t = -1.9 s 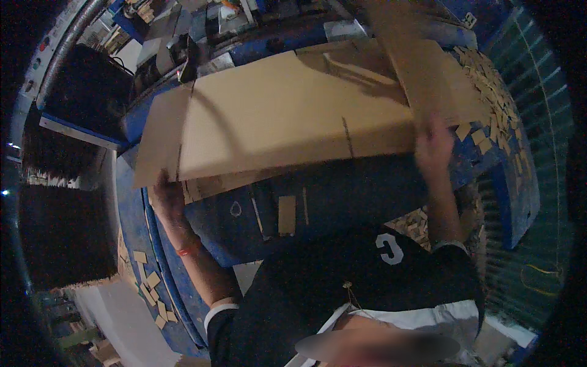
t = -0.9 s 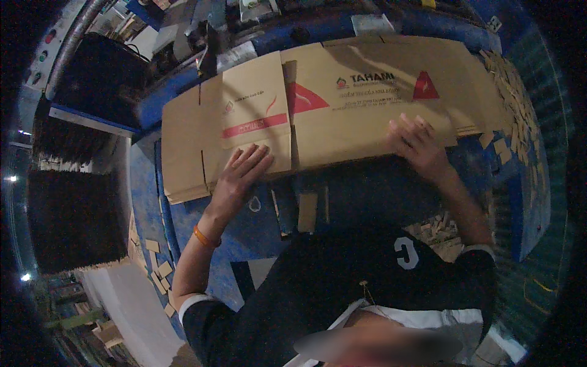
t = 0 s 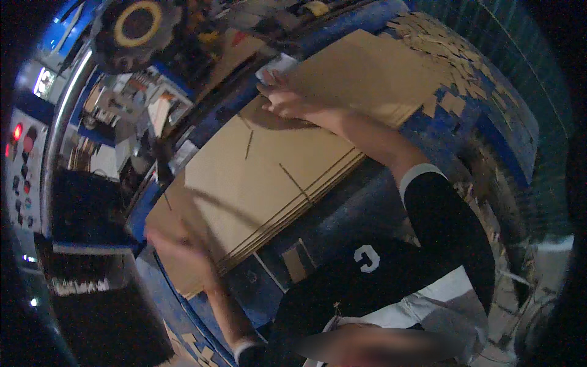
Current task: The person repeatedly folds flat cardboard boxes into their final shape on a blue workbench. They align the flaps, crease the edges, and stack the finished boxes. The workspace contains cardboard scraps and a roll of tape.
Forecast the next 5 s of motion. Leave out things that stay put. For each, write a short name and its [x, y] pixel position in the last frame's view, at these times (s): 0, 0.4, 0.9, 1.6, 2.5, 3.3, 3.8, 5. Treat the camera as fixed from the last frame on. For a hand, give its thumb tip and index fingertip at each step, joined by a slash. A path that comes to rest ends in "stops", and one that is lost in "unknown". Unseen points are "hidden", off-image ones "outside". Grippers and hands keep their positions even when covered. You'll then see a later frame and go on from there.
printed flat cardboard box: [280, 151] [281, 147] [269, 153] [284, 174] [279, 174] [296, 167] [289, 166] [229, 84]
left hand: [183, 227]/[157, 232] [196, 256]/[174, 259] [161, 278]/[158, 268] [232, 254]/[217, 234] [243, 253]/[245, 229] [216, 215]/[195, 207] [218, 211]/[199, 202] [214, 171]/[179, 158]
right hand: [273, 97]/[268, 80] [401, 85]/[408, 77] [407, 30]/[414, 12] [337, 211]/[317, 210] [250, 74]/[247, 64] [364, 96]/[368, 87] [365, 80]/[369, 77] [293, 90]/[282, 71]

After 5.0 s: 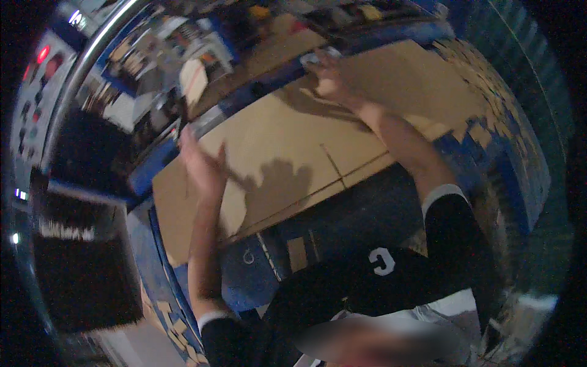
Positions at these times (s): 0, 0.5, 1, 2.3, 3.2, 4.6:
printed flat cardboard box: [307, 138] [314, 133] [303, 128] [287, 130] hidden hidden
printed flat cardboard box: hidden hidden [291, 204] [291, 204] [326, 130] [289, 192]
left hand: [222, 143]/[191, 124] [191, 239]/[176, 237] [164, 237]/[153, 238] [225, 200]/[228, 176] [197, 238]/[168, 238] [193, 240]/[175, 228]
right hand: [313, 82]/[306, 62] [421, 111]/[444, 98] [442, 43]/[447, 33] [342, 157]/[330, 144] [414, 82]/[427, 76] [363, 200]/[343, 194]

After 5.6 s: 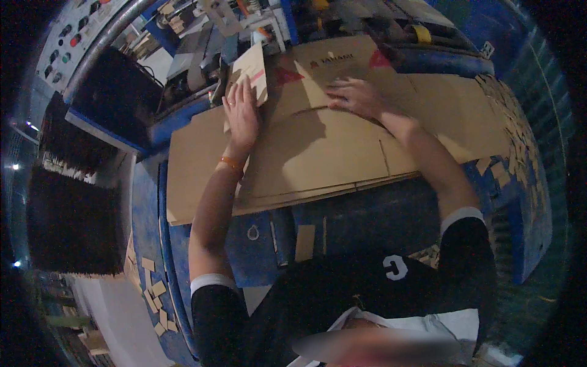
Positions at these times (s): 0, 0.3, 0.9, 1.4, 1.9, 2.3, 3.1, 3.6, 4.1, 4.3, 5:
printed flat cardboard box: [307, 78] [309, 45] hidden hidden hidden hidden hidden hidden hidden hidden hidden
printed flat cardboard box: [321, 142] [321, 142] [364, 129] [330, 149] [338, 145] [314, 101] hidden hidden hidden hidden hidden
printed flat cardboard box: hidden hidden hidden [468, 123] [468, 123] [468, 123] [364, 137] [353, 141] [352, 180] [346, 168] [345, 137]
left hand: [249, 100]/[247, 76] [253, 113]/[239, 85] [187, 194]/[181, 185] [201, 201]/[187, 176] [279, 198]/[293, 179] [250, 144]/[250, 113] [182, 204]/[175, 196] [165, 200]/[165, 197] [159, 207]/[163, 191] [202, 195]/[200, 181] [263, 180]/[272, 153]
right hand: [329, 107]/[326, 91] [332, 75]/[336, 58] [512, 135]/[511, 135] [369, 196]/[360, 185] [358, 203]/[345, 193] [331, 140]/[323, 132] [476, 117]/[480, 117] [505, 105]/[510, 102] [395, 200]/[380, 192] [382, 206]/[368, 194] [367, 176]/[354, 163]

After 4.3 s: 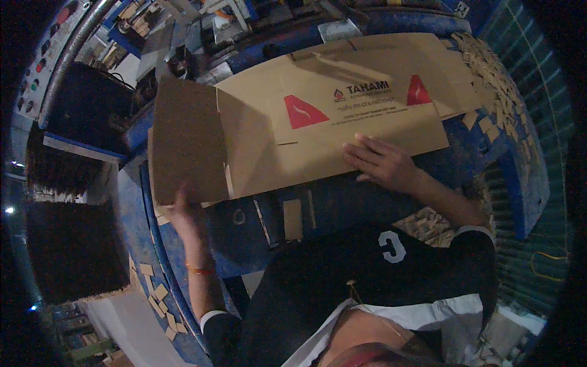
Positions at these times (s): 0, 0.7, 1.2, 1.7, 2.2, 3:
printed flat cardboard box: [307, 124] [308, 97] [277, 40] hidden hidden hidden
printed flat cardboard box: [451, 81] [451, 81] [451, 81] [330, 90] [313, 92] [324, 123]
left hand: [183, 186]/[179, 173] [240, 160]/[243, 131] [230, 84]/[221, 62] [179, 185]/[162, 175] [161, 200]/[152, 195] [233, 181]/[223, 158]
right hand: [365, 168]/[348, 158] [344, 139]/[328, 127] [277, 74]/[274, 56] [390, 56]/[403, 42] [458, 66]/[457, 60] [369, 163]/[357, 154]

